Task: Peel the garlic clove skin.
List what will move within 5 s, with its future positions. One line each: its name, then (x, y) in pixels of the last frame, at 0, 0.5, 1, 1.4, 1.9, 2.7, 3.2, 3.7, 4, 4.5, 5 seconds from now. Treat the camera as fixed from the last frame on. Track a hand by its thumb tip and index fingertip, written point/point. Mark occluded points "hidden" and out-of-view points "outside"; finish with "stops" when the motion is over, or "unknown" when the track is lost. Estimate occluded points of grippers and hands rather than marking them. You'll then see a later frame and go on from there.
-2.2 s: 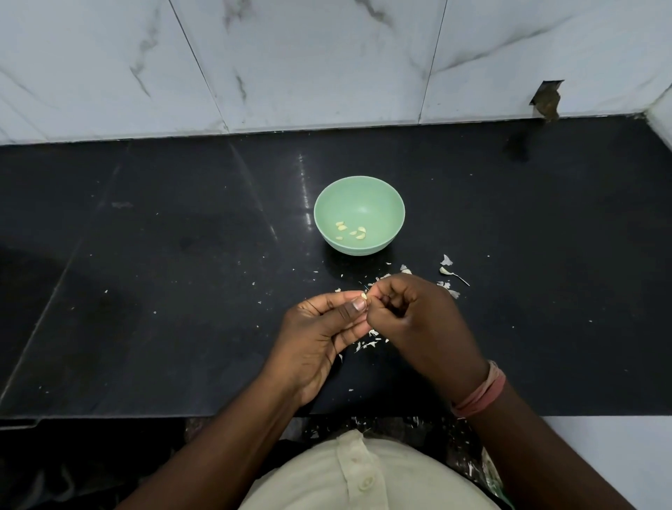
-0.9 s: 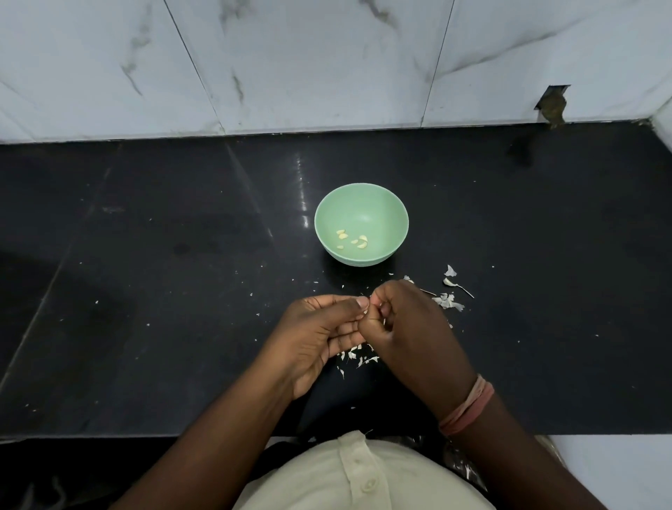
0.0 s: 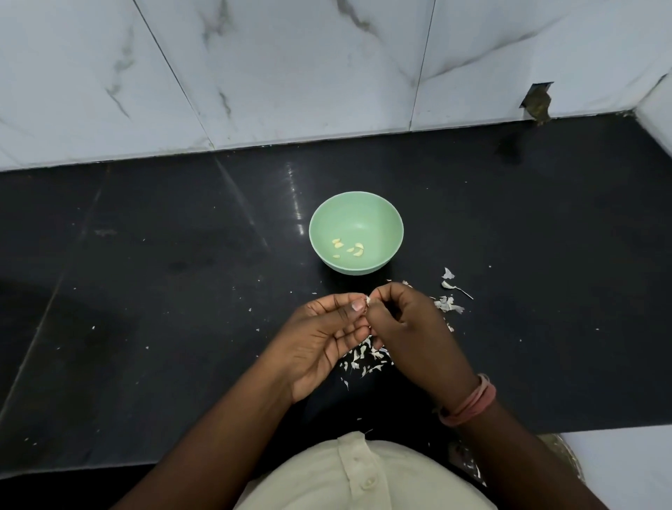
small garlic clove: (368, 301) (370, 319) (357, 323) (361, 275) (367, 246) stops
small garlic clove: hidden hidden hidden hidden hidden hidden hidden hidden hidden (407, 321) (390, 317)
left hand: (365, 306)/(370, 301) (373, 322)/(383, 316) (360, 325)/(364, 313) (359, 284)/(357, 270) (348, 268)/(341, 252) (374, 325)/(373, 314) (396, 326)/(398, 311) (390, 320)/(394, 299) (392, 324)/(396, 303) (403, 330)/(404, 323) (383, 321)/(388, 315)
right hand: (367, 303)/(367, 313) (417, 308)/(407, 329) (391, 332)/(388, 327) (382, 338)/(378, 335) (382, 346)/(377, 345) (465, 314)/(468, 304) (450, 303)/(446, 298) (410, 323)/(414, 322) (423, 319)/(419, 326) (413, 329)/(414, 309) (397, 322)/(399, 309)

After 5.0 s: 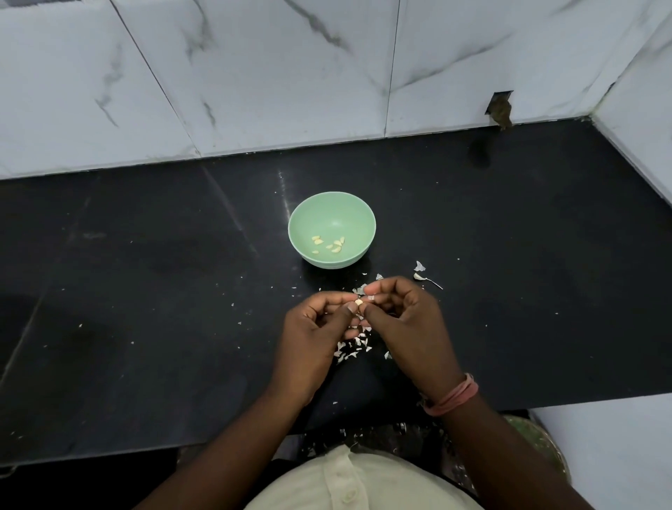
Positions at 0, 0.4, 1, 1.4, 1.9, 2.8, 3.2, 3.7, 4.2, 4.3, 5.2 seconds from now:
small garlic clove: (358, 302) (354, 308) (356, 319) (356, 316) (353, 318) (341, 315) (346, 323) (350, 319) (337, 319) stops
left hand: (352, 306)/(357, 300) (351, 316)/(354, 307) (350, 325)/(357, 311) (349, 323)/(355, 305) (341, 320)/(342, 308) (335, 323)/(339, 314) (340, 329)/(350, 323) (342, 323)/(351, 315) (336, 325)/(343, 309) (338, 328)/(343, 312) (335, 327)/(338, 302)
right hand: (365, 307)/(367, 294) (361, 311)/(357, 310) (359, 326)/(355, 331) (363, 322)/(356, 324) (359, 321)/(353, 325) (352, 318)/(346, 319) (354, 328)/(348, 326) (360, 322)/(353, 326) (366, 320)/(358, 316) (371, 319)/(359, 316) (345, 323)/(345, 327)

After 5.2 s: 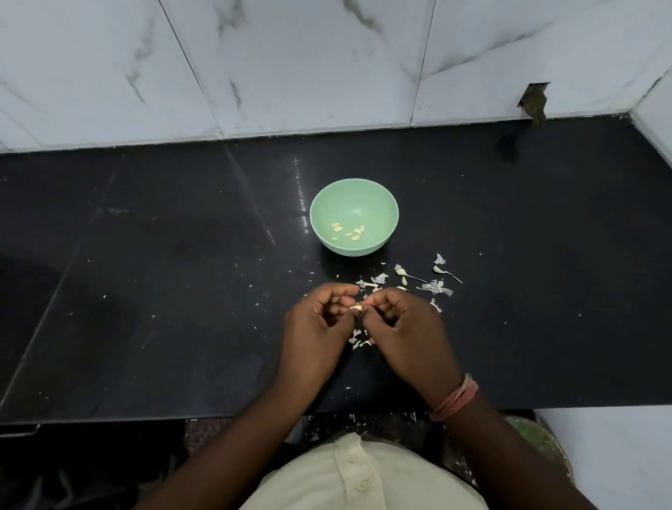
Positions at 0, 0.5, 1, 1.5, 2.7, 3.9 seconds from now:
left hand: (354, 314)/(358, 288) (357, 303)/(356, 284) (357, 298)/(353, 280) (360, 301)/(357, 284) (348, 306)/(346, 286) (352, 306)/(354, 297)
right hand: (364, 310)/(364, 314) (366, 308)/(366, 310) (363, 300)/(367, 305) (368, 306)/(369, 308) (384, 297)/(383, 300) (367, 310)/(357, 301)

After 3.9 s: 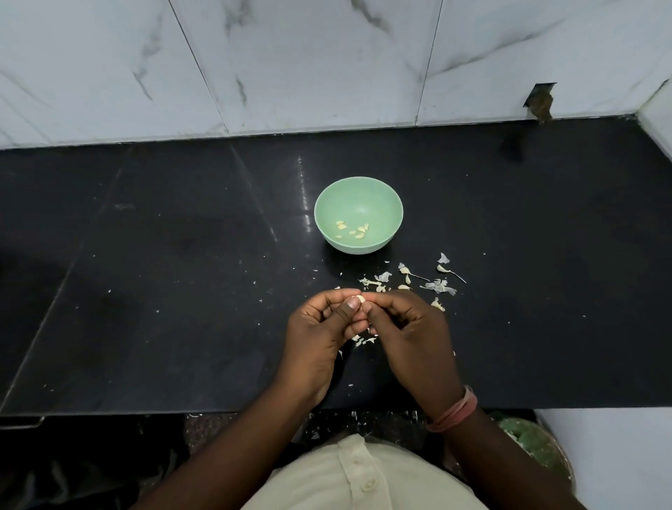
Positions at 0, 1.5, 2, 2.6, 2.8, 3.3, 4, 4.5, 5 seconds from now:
small garlic clove: (360, 299) (373, 303) (367, 305) (352, 295) (353, 289) (359, 281) (371, 231) hidden hidden
left hand: (356, 303)/(358, 294) (367, 304)/(371, 303) (360, 302)/(373, 300) (350, 295)/(356, 290) (349, 290)/(355, 288) (351, 278)/(358, 283) (341, 277)/(350, 273) (379, 298)/(380, 282) (371, 297)/(382, 296)
right hand: (370, 307)/(361, 298) (372, 314)/(384, 320) (378, 311)/(382, 314) (389, 296)/(390, 310) (379, 301)/(381, 297) (358, 284)/(353, 277) (373, 231)/(373, 218) (416, 284)/(409, 279) (405, 301)/(401, 306)

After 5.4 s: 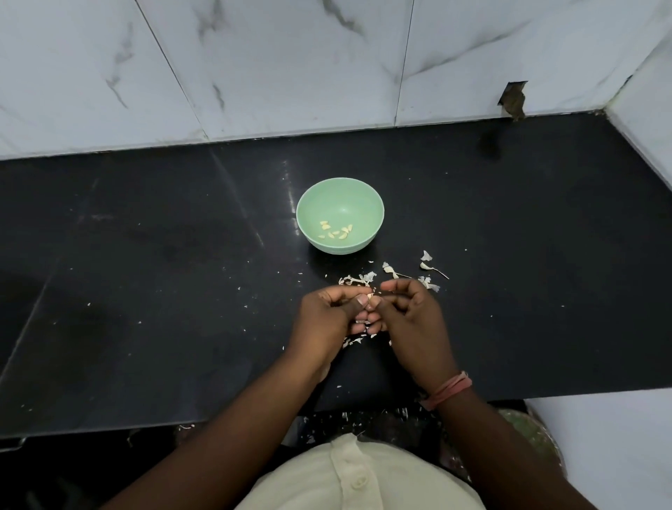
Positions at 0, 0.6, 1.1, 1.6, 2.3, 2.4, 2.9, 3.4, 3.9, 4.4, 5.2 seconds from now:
plump garlic clove: (370, 297) (365, 292) (371, 298) (351, 282) (350, 295) (354, 298) (353, 293) (354, 298) (359, 295) (360, 293) (354, 296)
left hand: (364, 301)/(372, 296) (362, 298)/(367, 289) (362, 299)/(371, 298) (348, 288)/(349, 279) (345, 299)/(354, 292) (347, 300)/(356, 296) (351, 299)/(357, 287) (352, 304)/(357, 295) (355, 300)/(358, 283) (353, 296)/(357, 288) (352, 302)/(351, 294)
right hand: (378, 301)/(380, 293) (370, 297)/(367, 298) (376, 304)/(368, 308) (379, 295)/(375, 301) (368, 293)/(362, 287) (365, 296)/(358, 288) (362, 298)/(358, 295) (357, 305)/(358, 311) (361, 301)/(361, 306) (367, 300)/(364, 304) (361, 298)/(358, 298)

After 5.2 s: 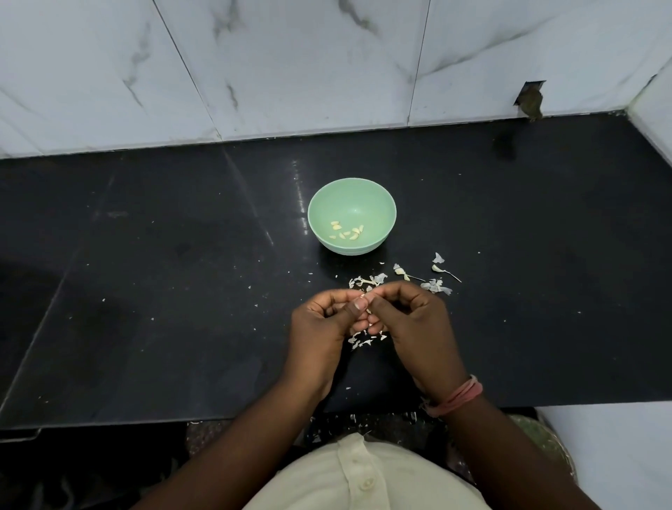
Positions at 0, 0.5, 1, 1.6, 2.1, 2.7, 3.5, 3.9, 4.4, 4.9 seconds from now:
plump garlic clove: (365, 298) (362, 304) (363, 306) (364, 306) (356, 308) (358, 315) (359, 306) (364, 307) stops
left hand: (363, 304)/(362, 295) (356, 310)/(369, 312) (360, 310)/(368, 311) (359, 310)/(368, 302) (354, 311)/(361, 302) (354, 307)/(361, 313) (355, 310)/(359, 302) (361, 313)/(363, 303) (363, 313)/(366, 304) (365, 312)/(370, 300)
right hand: (373, 300)/(369, 300) (369, 306)/(364, 309) (372, 308)/(366, 308) (375, 301)/(370, 306) (380, 308)/(368, 300) (365, 319)/(358, 311) (372, 308)/(361, 310) (369, 313)/(368, 314) (370, 313)/(371, 321) (372, 305)/(370, 313)

